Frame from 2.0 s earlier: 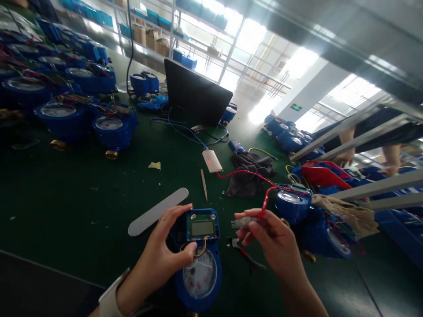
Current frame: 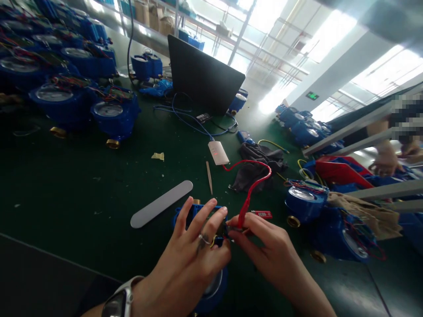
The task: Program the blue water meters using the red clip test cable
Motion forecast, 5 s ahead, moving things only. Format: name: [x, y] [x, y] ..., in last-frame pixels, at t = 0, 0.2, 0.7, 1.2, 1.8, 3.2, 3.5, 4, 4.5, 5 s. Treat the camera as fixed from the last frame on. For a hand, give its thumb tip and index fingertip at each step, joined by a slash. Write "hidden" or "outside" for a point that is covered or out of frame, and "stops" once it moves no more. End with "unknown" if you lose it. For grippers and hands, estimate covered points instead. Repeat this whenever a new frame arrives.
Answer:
red clip test cable: [259, 180] [273, 185] [280, 188] [277, 190] [267, 187] [259, 176] stops
left hand: [223, 247]/[228, 244] [219, 250]/[228, 242] [230, 243]/[226, 231] [184, 210]/[180, 212] [201, 231]/[198, 203] [203, 234]/[204, 208] stops
right hand: [228, 233]/[228, 234] [240, 224]/[237, 222] [249, 234]/[248, 227] [243, 228]/[239, 224] [236, 230]/[232, 228] [231, 226]/[228, 224] stops

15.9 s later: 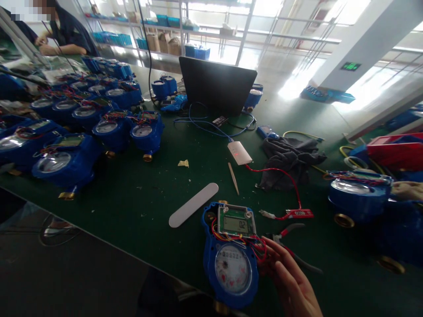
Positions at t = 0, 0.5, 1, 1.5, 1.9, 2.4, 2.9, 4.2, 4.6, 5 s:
blue water meter with gray display frame: [230, 254] [230, 254] [230, 254] [230, 254] [230, 254] [230, 254] [232, 246] [234, 244] [230, 253] [229, 249]
red-handled cutting pliers: [290, 243] [290, 243] [290, 243] [290, 243] [290, 243] [290, 243] [289, 243] hidden [272, 280] [269, 283]
right hand: [276, 257]/[263, 240] [275, 258]/[263, 240] [276, 255]/[270, 240] [328, 240]/[309, 236] [274, 219]/[268, 209] [295, 252]/[291, 233] [301, 258]/[287, 238] unknown

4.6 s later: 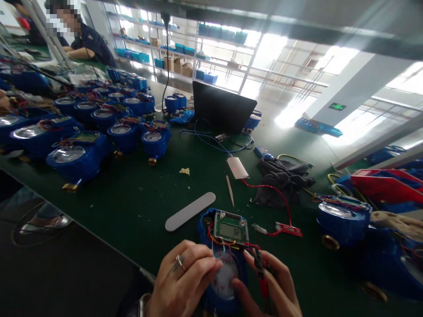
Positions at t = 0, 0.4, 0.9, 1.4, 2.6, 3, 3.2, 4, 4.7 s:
red-handled cutting pliers: [261, 271] [262, 273] [263, 276] [265, 279] [249, 298] [249, 298] [250, 299] [283, 280] [279, 281]
left hand: [213, 259]/[216, 263] [231, 268]/[226, 273] [215, 257]/[218, 258] [205, 258]/[206, 260] [213, 282]/[216, 288] [211, 281]/[218, 289] [210, 283]/[217, 291] [193, 274]/[200, 286] [196, 239]/[200, 229]
right hand: [239, 277]/[243, 261] [239, 277]/[245, 256] [238, 278]/[243, 258] [238, 278]/[243, 262] [249, 315]/outside [248, 315]/outside [248, 316]/outside [277, 288]/[289, 303] [277, 217]/[271, 216]

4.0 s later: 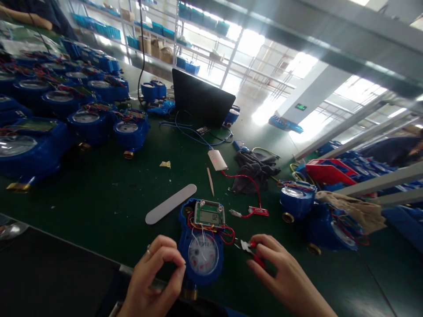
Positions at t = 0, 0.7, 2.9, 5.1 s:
red clip test cable: [256, 188] [255, 184] [244, 173] [249, 179]
blue water meter with gray display frame: [202, 242] [202, 242] [208, 232] [208, 233]
left hand: [173, 259]/[180, 268] [177, 228]/[180, 219] [200, 223]/[199, 197] [198, 224]/[198, 198]
right hand: [247, 259]/[255, 269] [249, 202]/[245, 201] [239, 220]/[228, 219] [235, 228]/[227, 222]

